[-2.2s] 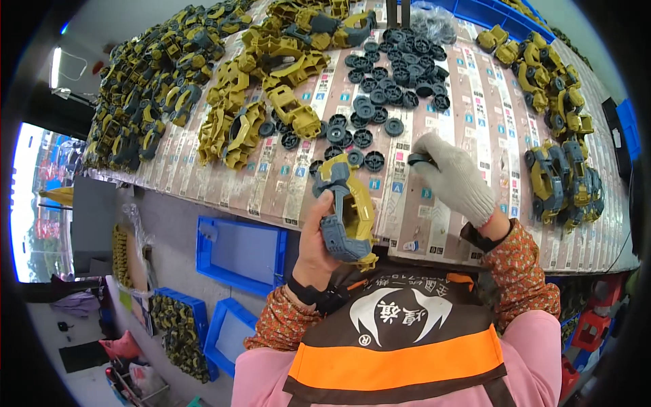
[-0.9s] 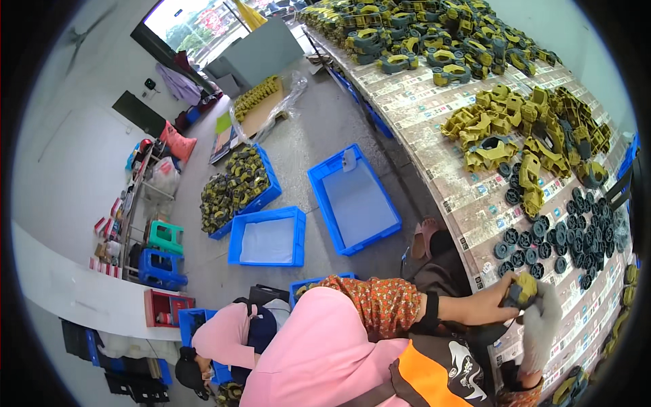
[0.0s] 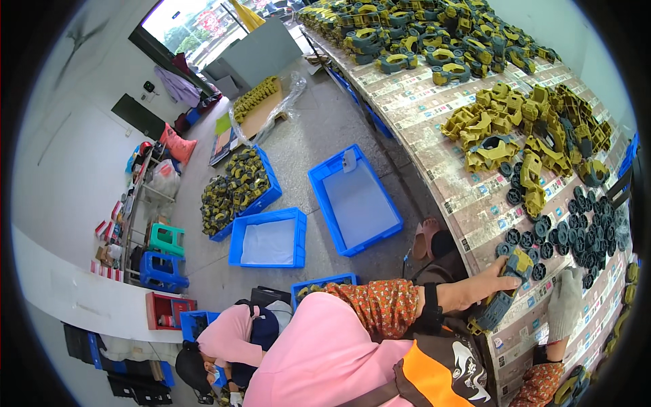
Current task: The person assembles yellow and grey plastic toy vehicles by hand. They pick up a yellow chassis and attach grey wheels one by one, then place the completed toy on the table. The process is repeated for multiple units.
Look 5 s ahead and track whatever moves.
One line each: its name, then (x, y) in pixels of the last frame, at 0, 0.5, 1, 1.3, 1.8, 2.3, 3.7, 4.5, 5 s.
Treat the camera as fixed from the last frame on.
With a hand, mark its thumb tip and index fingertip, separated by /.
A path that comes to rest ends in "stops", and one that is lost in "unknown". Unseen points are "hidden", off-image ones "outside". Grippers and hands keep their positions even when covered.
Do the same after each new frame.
yellow and grey toy vehicle: (505, 289) (496, 282) (494, 287) (499, 298) (507, 278) (511, 278) (511, 284) (491, 278) (505, 285)
grey plastic wheel: hidden hidden (521, 264) (528, 282) (533, 253) (538, 251) hidden hidden hidden
grey plastic wheel: hidden (559, 289) (552, 290) (534, 295) (509, 312) (510, 311) hidden hidden hidden
grey plastic wheel: (539, 272) (539, 272) (539, 272) (539, 272) (539, 272) (539, 272) (539, 272) (532, 272) (528, 280)
left hand: (519, 281)/(516, 261) (505, 276)/(509, 269) (501, 262)/(511, 272) (507, 271)/(514, 286) (510, 244)/(521, 266) (514, 251)/(522, 259) (490, 243)/(503, 238) (489, 249)/(502, 265) (515, 296)/(513, 244)
right hand: (562, 283)/(565, 274) (576, 297)/(577, 292) (548, 299)/(556, 284) (533, 308)/(538, 285) (509, 323)/(515, 300) (502, 328)/(516, 307) (523, 314)/(526, 301) (529, 279)/(533, 270) (523, 294)/(531, 280)

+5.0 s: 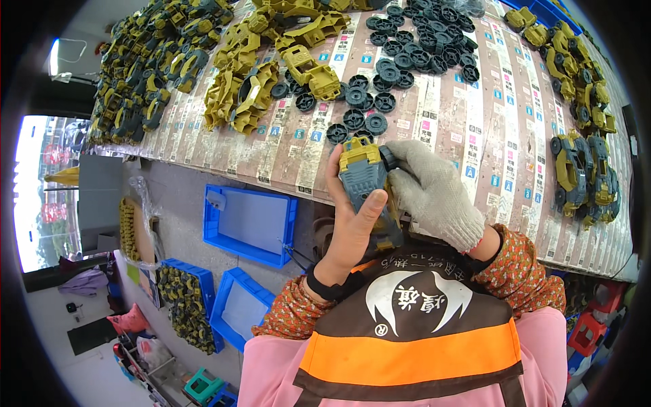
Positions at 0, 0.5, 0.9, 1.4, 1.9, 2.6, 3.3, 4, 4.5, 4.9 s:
yellow and grey toy vehicle: (368, 188) (369, 193) (363, 189) (341, 194) (350, 178) (354, 170) (518, 114) (613, 184) (601, 163) (614, 177)
grey plastic wheel: (388, 157) (388, 173) (384, 170) (344, 153) (349, 134) hidden hidden hidden hidden hidden
grey plastic wheel: (376, 124) (376, 124) (376, 124) (381, 126) (396, 194) (406, 193) hidden hidden hidden hidden
left hand: (386, 191)/(339, 146) (392, 212)/(342, 158) (386, 211)/(336, 156) (318, 175)/(335, 162) (309, 159)/(358, 152) (320, 165)/(343, 145) (511, 180)/(455, 63) (281, 126)/(278, 108) (303, 77)/(280, 71) (316, 71)/(284, 51)
right hand: (399, 172)/(394, 150) (402, 182)/(391, 165) (392, 175)/(388, 164) (391, 132)/(384, 115) (408, 201)/(386, 180) (417, 220)/(409, 182) (539, 186)/(563, 160) (614, 202)/(619, 195) (604, 180)/(613, 160) (548, 184)/(554, 157)

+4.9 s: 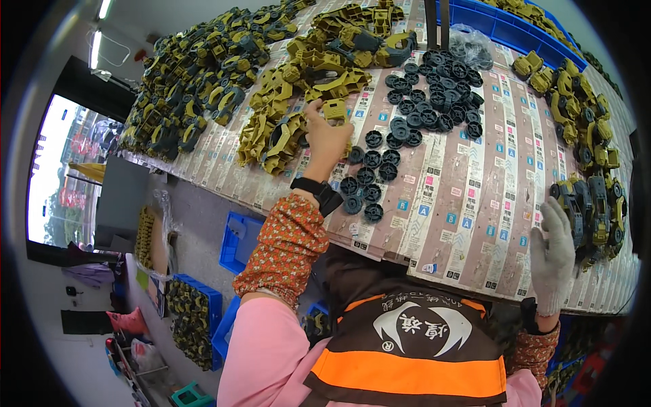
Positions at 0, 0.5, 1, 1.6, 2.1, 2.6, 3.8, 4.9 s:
yellow toy chassis: (336, 120) (390, 182) (362, 255) (343, 250) (373, 255) (377, 255) (344, 249) (352, 235)
grey plastic wheel: (395, 139) (395, 139) (395, 139) (396, 154) (398, 210) (401, 214) (351, 212) (351, 191)
grey plastic wheel: (371, 192) (371, 192) (371, 192) (371, 192) (371, 192) (371, 192) (371, 192) (391, 241)
left hand: (341, 123)/(314, 102) (369, 201)/(353, 145) (368, 248)/(368, 223) (336, 233)/(347, 219) (373, 241)/(367, 216) (380, 243)/(371, 218) (349, 235)/(341, 217) (351, 216)/(348, 206)
right hand: (541, 230)/(547, 204) (424, 219)/(426, 190) (379, 263)/(375, 229) (400, 185)/(400, 175) (400, 218)/(397, 204) (403, 223)/(400, 206) (392, 195)/(382, 185) (394, 250)/(391, 233)

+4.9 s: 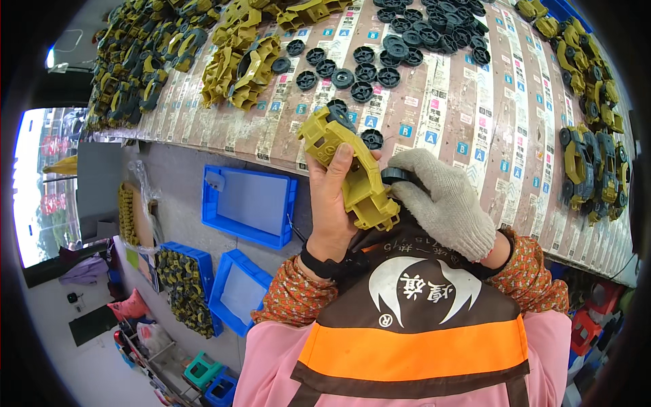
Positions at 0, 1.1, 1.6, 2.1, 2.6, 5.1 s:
yellow toy chassis: (349, 170) (358, 167) (381, 158) (311, 189) (354, 193) (335, 169)
grey plastic wheel: (341, 118) hidden hidden hidden hidden (299, 161)
grey plastic wheel: (397, 176) (403, 192) hidden hidden hidden hidden
grey plastic wheel: (372, 139) (372, 139) (372, 140) (371, 140) (387, 142) (326, 124)
grey plastic wheel: (344, 131) (344, 131) (344, 131) (344, 131) hidden (384, 189)
left hand: (346, 147)/(339, 136) (375, 156)/(343, 125) (298, 172)/(336, 138) (296, 168)/(302, 153) (347, 171)/(356, 153) (329, 149)/(309, 131)
right hand: (401, 187)/(396, 166) (426, 194)/(402, 170) (424, 183)/(425, 164) (381, 142)/(384, 126) (396, 149)/(397, 129) (399, 199)/(384, 175)

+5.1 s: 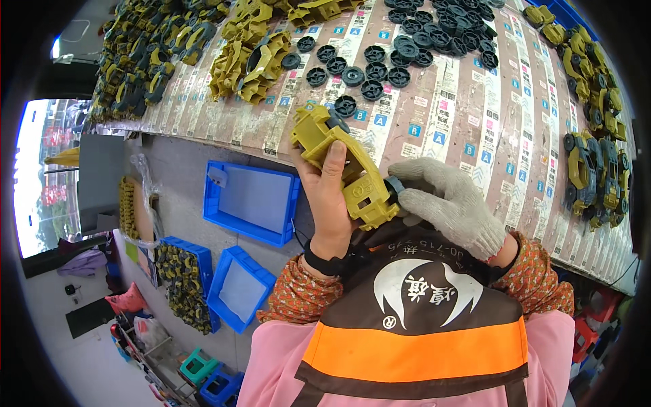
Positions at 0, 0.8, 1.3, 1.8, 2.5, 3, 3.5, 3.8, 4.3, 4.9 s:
yellow toy chassis: (344, 166) (344, 148) (632, 173) hidden hidden (588, 48) (579, 47) stops
yellow and grey toy vehicle: hidden outside outside outside outside outside outside outside outside (381, 7)
grey plastic wheel: (337, 120) (353, 101) hidden hidden hidden hidden hidden hidden hidden hidden
left hand: (339, 145)/(318, 127) (358, 138)/(306, 110) (398, 115)/(391, 84) (291, 94)/(285, 78) (280, 114)/(277, 104) (301, 132)/(301, 121) (293, 55)/(294, 47) outside outside (385, 17)/(378, 14)
right hand: (407, 198)/(392, 173) (413, 217)/(434, 177) unknown

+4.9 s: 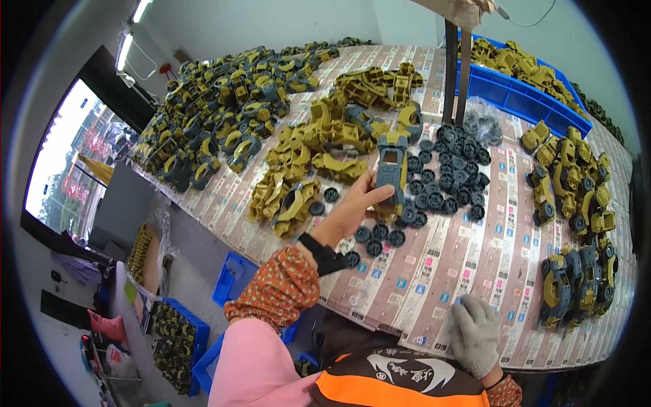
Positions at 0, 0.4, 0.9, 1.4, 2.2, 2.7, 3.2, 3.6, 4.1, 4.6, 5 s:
yellow and grey toy vehicle: (391, 173) (364, 250) (340, 270) (353, 278) (383, 293) (380, 317) (381, 317) (380, 315) (385, 312) (354, 296) (345, 291)
grey plastic wheel: hidden hidden hidden hidden (412, 285) (410, 284) (408, 285) (404, 289) (404, 302) (362, 263) (342, 255)
grey plastic wheel: hidden hidden (396, 238) (396, 238) (396, 238) (396, 238) (396, 238) (396, 238) (396, 238) (396, 238) (393, 263)
left hand: (391, 186)/(389, 176) (354, 264)/(367, 252) (324, 287)/(351, 268) (350, 298)/(360, 264) (373, 305)/(376, 271) (380, 312)/(390, 304) (386, 311)/(391, 300) (387, 311)/(388, 296) (394, 327)/(388, 298) (344, 280)/(362, 275) (322, 272)/(344, 265)
right hand: (459, 328)/(460, 309) (462, 277)/(462, 265) (442, 203)/(445, 188) (441, 255)/(440, 249) (413, 295)/(416, 275) (412, 291)/(414, 274) (411, 294)/(413, 275) (408, 300)/(409, 280) (412, 312)/(406, 293) (404, 229)/(402, 220) (409, 258)/(403, 244)

